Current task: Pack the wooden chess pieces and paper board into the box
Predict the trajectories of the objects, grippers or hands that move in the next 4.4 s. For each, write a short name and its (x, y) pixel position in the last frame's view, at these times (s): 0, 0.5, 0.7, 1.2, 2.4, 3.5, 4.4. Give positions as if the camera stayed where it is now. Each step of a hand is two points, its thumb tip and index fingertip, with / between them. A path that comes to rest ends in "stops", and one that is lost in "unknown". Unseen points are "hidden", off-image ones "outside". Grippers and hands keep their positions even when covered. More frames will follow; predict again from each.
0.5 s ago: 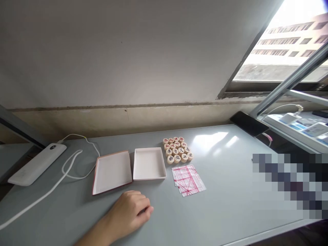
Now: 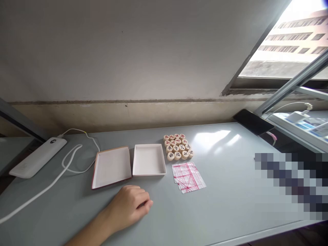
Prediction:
folded paper chess board with red lines: (188, 177) (188, 177) (188, 177) (189, 179) (149, 181) (157, 204) (157, 204)
white square box base: (149, 160) (149, 160) (149, 160) (152, 172) (152, 174) (153, 176) (155, 183)
round wooden chess piece: (166, 137) (166, 137) (166, 137) (166, 137) (166, 137) hidden (155, 160)
left hand: (147, 201)/(139, 210) (143, 191)/(147, 191) (138, 179)/(145, 172) (144, 193)/(147, 191) (131, 165)/(139, 165) (156, 198)/(162, 195) (144, 170)/(147, 162)

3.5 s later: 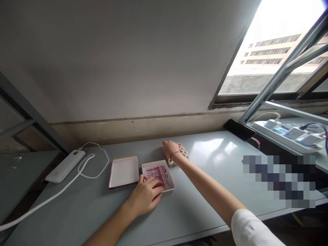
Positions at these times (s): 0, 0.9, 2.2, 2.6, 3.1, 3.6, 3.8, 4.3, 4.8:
white square box base: (158, 177) (160, 182) (162, 184) (162, 183) (162, 186) stops
round wooden chess piece: hidden (159, 163) (149, 172) hidden hidden hidden hidden hidden hidden
round wooden chess piece: (171, 146) (171, 146) (171, 146) (170, 144) (164, 145) (158, 163) (160, 160) (159, 167) (156, 173)
left hand: (161, 194)/(166, 192) (151, 172)/(153, 166) (151, 176)/(151, 167) (150, 173)/(151, 171) (155, 173)/(150, 161) (155, 170)/(156, 165) (156, 174)/(155, 173) (156, 175)/(153, 176) (149, 179)/(153, 169)
right hand: (165, 148)/(164, 148) (158, 166)/(157, 161) (159, 166)/(155, 163) (170, 147)/(169, 144) (163, 148)/(161, 144) (156, 164)/(157, 161) (159, 163)/(159, 161) (161, 171)/(156, 167) (158, 175)/(154, 172)

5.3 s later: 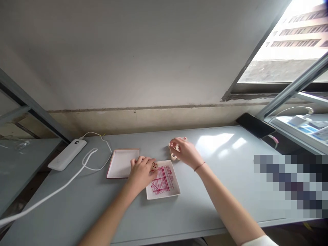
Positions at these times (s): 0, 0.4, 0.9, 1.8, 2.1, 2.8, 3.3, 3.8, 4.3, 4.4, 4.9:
round wooden chess piece: (179, 138) (179, 137) (162, 151) (167, 159) (165, 163) (162, 164) stops
round wooden chess piece: (185, 139) (185, 139) (185, 139) (185, 139) (185, 139) (184, 138) (183, 137) (168, 159) (173, 156) (173, 156) (168, 163)
left hand: (155, 170)/(156, 162) (156, 168)/(156, 153) (162, 162)/(162, 149) (161, 168)/(161, 164) (159, 168)/(159, 164) (158, 169)/(159, 163) (161, 172)/(159, 161) (165, 166)/(168, 159) (171, 168)/(170, 168) (169, 167)/(168, 168) (155, 170)/(155, 161)
right hand: (171, 148)/(169, 145) (178, 141)/(177, 138) (161, 152)/(160, 146) (170, 164)/(165, 160) (168, 167)/(163, 166) (176, 141)/(176, 140) (182, 138)/(181, 137) (165, 163)/(165, 160) (172, 158)/(171, 154) (173, 159)/(171, 156) (170, 166)/(166, 164)

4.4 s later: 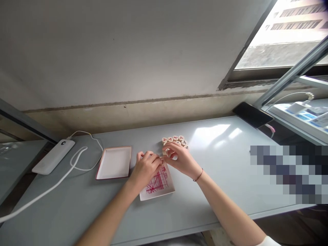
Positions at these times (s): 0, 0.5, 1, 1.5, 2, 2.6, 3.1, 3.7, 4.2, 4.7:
round wooden chess piece: (165, 153) (161, 160) stops
round wooden chess piece: (165, 140) (165, 140) (160, 145) (156, 152) (149, 160) (152, 165) (145, 176) stops
left hand: (161, 164)/(161, 165) (147, 168)/(147, 159) (144, 168)/(145, 152) (143, 165)/(143, 148) (144, 170)/(148, 162) (141, 178)/(142, 175) (132, 163)/(137, 164) stops
right hand: (164, 157)/(162, 153) (163, 163)/(158, 161) (162, 142)/(162, 138) (160, 142)/(159, 136) (148, 164)/(148, 153) (154, 170)/(148, 168) (149, 179)/(147, 176) (149, 179)/(145, 180) (148, 178)/(145, 181) (146, 178)/(145, 179)

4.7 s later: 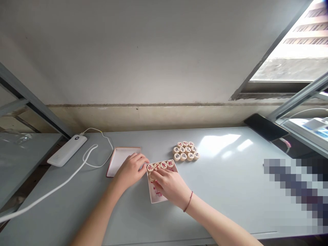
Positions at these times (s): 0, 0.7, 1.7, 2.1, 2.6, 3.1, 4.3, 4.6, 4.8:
round wooden chess piece: (180, 144) (180, 144) (171, 145) (153, 163) (174, 167) (173, 167) (165, 186) (165, 191) (165, 191)
left hand: (144, 164)/(149, 165) (151, 168)/(154, 159) (151, 168)/(152, 158) (154, 167)/(156, 155) (158, 175)/(160, 173) (158, 181)/(159, 176) (154, 182)/(163, 166) (163, 183)/(163, 164) (163, 180)/(165, 164)
right hand: (156, 180)/(155, 181) (170, 159)/(170, 159) (169, 147)/(168, 144) (151, 164)/(155, 160) (171, 160)/(172, 158) (168, 164)/(166, 161) (159, 180)/(158, 179) (178, 154)/(174, 153) (185, 144)/(184, 142)

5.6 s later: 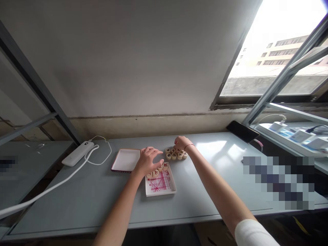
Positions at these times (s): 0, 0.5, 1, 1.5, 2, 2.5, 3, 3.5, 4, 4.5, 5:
white square box base: (160, 180) (160, 180) (160, 180) (160, 180) (155, 170) stops
round wooden chess piece: (177, 145) (176, 145) (162, 153) (169, 152) (163, 158) (157, 163) hidden hidden hidden hidden hidden
round wooden chess piece: (183, 146) (183, 146) (183, 146) (183, 146) (183, 146) (183, 146) (180, 145) (178, 141) (162, 152) (168, 150) (161, 160)
left hand: (162, 160)/(163, 154) (159, 161)/(159, 159) (161, 159)/(163, 149) (161, 178)/(162, 176) (156, 166)/(158, 157) (154, 165)/(158, 157) (156, 166)/(159, 162) (157, 158)/(159, 151) (162, 157)/(164, 149) (165, 167)/(164, 167) (157, 165)/(158, 157)
right hand: (176, 147)/(175, 145) (174, 148)/(173, 145) (159, 156)/(158, 153) (169, 151)/(168, 150) (162, 160)/(160, 157) (157, 163)/(156, 165) (179, 145)/(181, 145) (175, 141)/(177, 140) (163, 151)/(163, 151) (166, 150)/(167, 150) (164, 164)/(161, 163)

